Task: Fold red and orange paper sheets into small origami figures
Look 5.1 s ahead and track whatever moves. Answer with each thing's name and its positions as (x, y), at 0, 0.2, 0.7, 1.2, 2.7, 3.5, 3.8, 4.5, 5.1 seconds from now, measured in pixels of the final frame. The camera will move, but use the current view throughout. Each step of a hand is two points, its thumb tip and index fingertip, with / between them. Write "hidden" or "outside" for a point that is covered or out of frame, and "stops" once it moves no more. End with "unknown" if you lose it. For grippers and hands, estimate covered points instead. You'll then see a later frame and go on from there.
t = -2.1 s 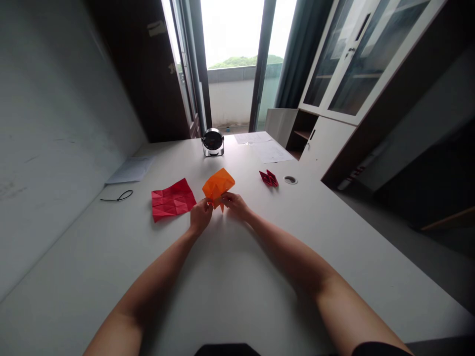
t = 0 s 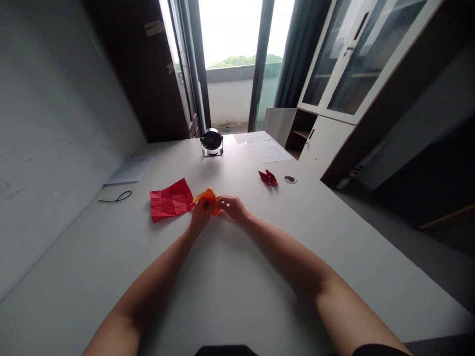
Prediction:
orange origami paper: (209, 200) (208, 199) (210, 195) (213, 199) (212, 195) (208, 195) (212, 191) (216, 202) (220, 200)
left hand: (215, 204)/(212, 203) (216, 204)/(212, 202) (212, 204)/(210, 203) (208, 199)/(208, 203) (209, 201)/(210, 201) (203, 197)/(204, 195) (199, 195)/(199, 194) (198, 195)/(199, 196) (201, 198)/(200, 196)
right hand: (218, 204)/(216, 206) (218, 203)/(216, 205) (220, 201)/(220, 204) (223, 202)/(227, 203) (224, 199)/(218, 196) (223, 200)/(222, 200) (232, 192)/(229, 187) (226, 197)/(225, 193) (235, 187)/(236, 187)

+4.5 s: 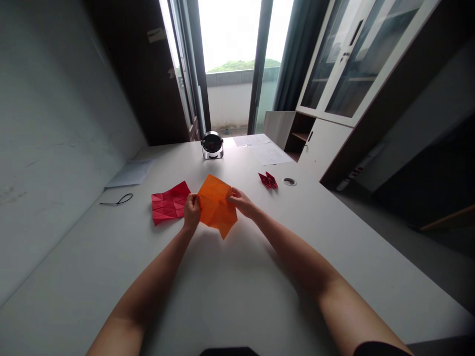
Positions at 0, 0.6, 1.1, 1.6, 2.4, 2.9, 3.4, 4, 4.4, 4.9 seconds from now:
orange origami paper: (217, 205) (221, 202) (209, 193) (185, 194) (164, 203) stops
red origami paper figure: (264, 181) (264, 181) (264, 181) (264, 181) (264, 179) (261, 183) (247, 183) (212, 209) stops
left hand: (199, 197)/(200, 198) (202, 201)/(201, 198) (182, 191)/(182, 190) (166, 187)/(168, 192) (183, 212)/(181, 202) (210, 210)/(213, 204) (210, 210)/(214, 208) (208, 210)/(211, 208) (205, 209)/(207, 211) (203, 205)/(203, 210)
right hand: (227, 199)/(226, 195) (235, 190)/(237, 189) (231, 189)/(228, 189) (225, 199)/(219, 199) (268, 187)/(268, 183) (263, 186)/(264, 184) (251, 191)/(248, 190) (216, 216)/(219, 215) (221, 215)/(218, 214) (223, 213)/(221, 212)

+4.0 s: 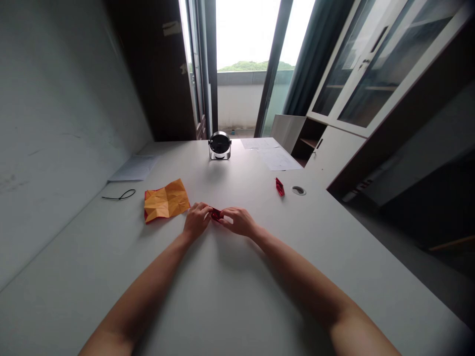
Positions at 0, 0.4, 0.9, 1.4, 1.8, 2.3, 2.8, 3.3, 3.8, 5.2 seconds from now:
left hand: (211, 213)/(214, 212) (209, 212)/(210, 214) (207, 209)/(207, 214) (193, 202)/(194, 204) (196, 203)/(196, 207) (198, 204)/(198, 211) (205, 207)/(205, 214) (218, 216)/(215, 212) (208, 206)/(211, 206) (199, 202)/(201, 202)
right hand: (220, 222)/(222, 220) (224, 220)/(222, 219) (226, 218)/(224, 217) (234, 207)/(229, 207) (237, 204)/(234, 203) (220, 219)/(220, 222) (223, 215)/(222, 220) (223, 213)/(226, 216) (226, 209)/(226, 208) (234, 202)/(234, 202)

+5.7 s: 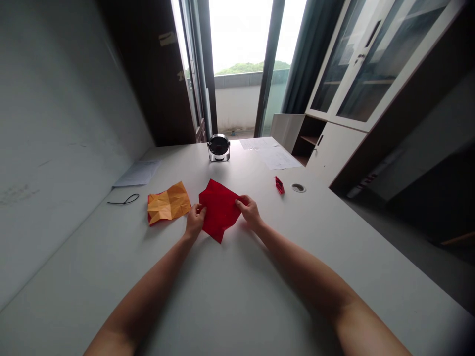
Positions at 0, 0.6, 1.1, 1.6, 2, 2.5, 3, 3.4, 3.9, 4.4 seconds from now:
red origami paper figure: (219, 210) (222, 205) (218, 205) (168, 197) stops
red origami paper figure: (280, 185) (280, 185) (280, 185) (280, 185) (279, 185) (260, 188) (215, 213) (216, 215) (213, 212) (212, 208)
left hand: (206, 207)/(205, 210) (199, 201)/(200, 205) (199, 202)/(199, 204) (154, 202)/(149, 201) (168, 204)/(166, 202) (195, 209)/(196, 204) (207, 214)/(207, 214) (205, 214)/(207, 212) (201, 209)/(201, 212) (193, 205)/(191, 206)
right hand: (236, 200)/(237, 201) (242, 197)/(242, 198) (245, 195)/(245, 197) (250, 192)/(250, 194) (283, 187)/(288, 183) (269, 195)/(267, 192) (228, 213)/(226, 215) (227, 214)/(225, 216) (229, 210)/(227, 212) (238, 207)/(235, 208)

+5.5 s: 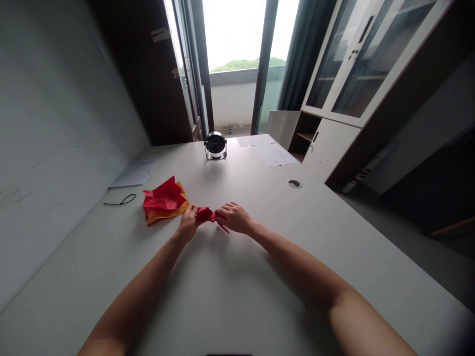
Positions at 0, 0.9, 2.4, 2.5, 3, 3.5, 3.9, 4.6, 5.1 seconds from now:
red origami paper figure: (209, 216) (214, 211) (211, 210) (211, 209) (212, 209) (216, 207) (218, 207) (215, 210) (216, 211)
left hand: (199, 205)/(197, 207) (208, 212)/(210, 207) (198, 206)/(197, 207) stops
right hand: (218, 217)/(218, 217) (221, 210)/(220, 214) (220, 210)/(220, 213) (221, 209)/(220, 213) (224, 203)/(224, 212) (235, 195)/(235, 203) (238, 192)/(236, 200) (225, 206)/(223, 207) (226, 204)/(224, 205)

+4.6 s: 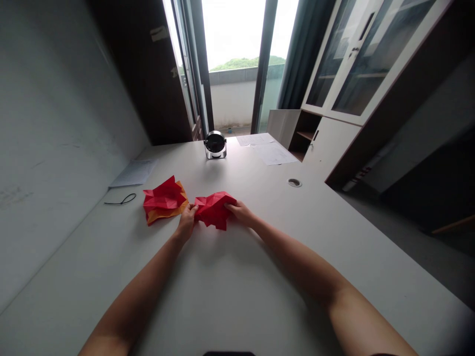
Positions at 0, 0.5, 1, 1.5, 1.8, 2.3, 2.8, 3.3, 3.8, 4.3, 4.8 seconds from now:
left hand: (199, 205)/(197, 206) (199, 206)/(197, 205) (200, 207)/(198, 209) (200, 208)/(200, 209) (201, 209)/(201, 211) (203, 210)/(204, 212) (206, 213)/(207, 214) (206, 214)/(208, 214) stops

